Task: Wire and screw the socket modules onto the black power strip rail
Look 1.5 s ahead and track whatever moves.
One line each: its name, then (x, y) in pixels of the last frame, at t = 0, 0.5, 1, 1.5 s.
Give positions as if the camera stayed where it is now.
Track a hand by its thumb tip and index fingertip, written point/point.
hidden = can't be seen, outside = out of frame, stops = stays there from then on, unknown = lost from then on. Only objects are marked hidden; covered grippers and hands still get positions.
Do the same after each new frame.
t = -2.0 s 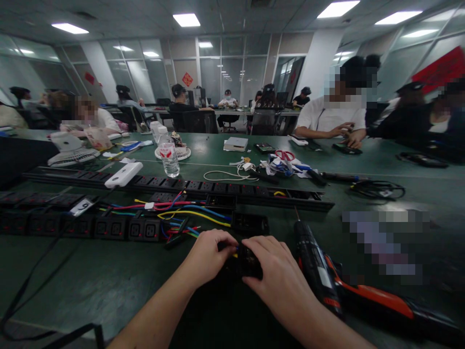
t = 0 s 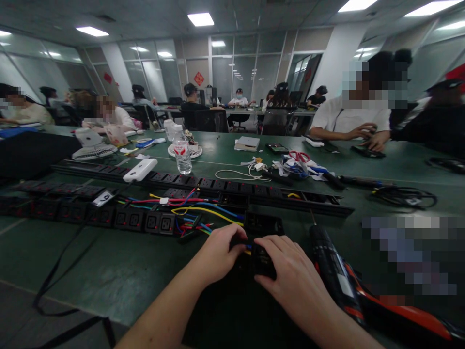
black socket module: (262, 260) (266, 254) (275, 256) (275, 256)
left hand: (240, 246)/(246, 242) (235, 270)/(245, 266) (240, 256)/(240, 255) (236, 241)/(236, 244)
right hand: (264, 274)/(254, 243) (264, 262)/(262, 237) (342, 258)/(342, 247) (378, 311)/(349, 265)

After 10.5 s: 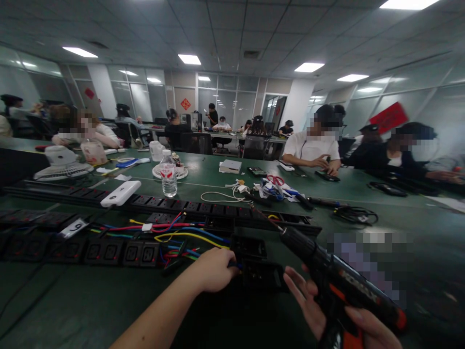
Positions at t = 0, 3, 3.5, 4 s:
black and orange cordless drill: (341, 283) (317, 289) (316, 297) (314, 305)
black socket module: (262, 276) hidden (247, 283) (245, 282)
blue, yellow and green wire bundle: (233, 265) hidden (193, 263) (193, 263)
right hand: (340, 301)/(323, 279) (318, 306)/(296, 290) unknown

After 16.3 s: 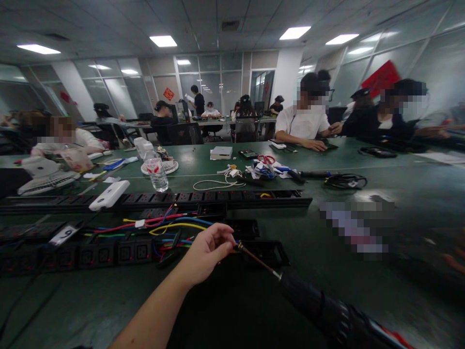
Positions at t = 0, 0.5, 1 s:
left hand: (233, 243)/(234, 234) (229, 247)/(231, 240) (233, 250)/(237, 244)

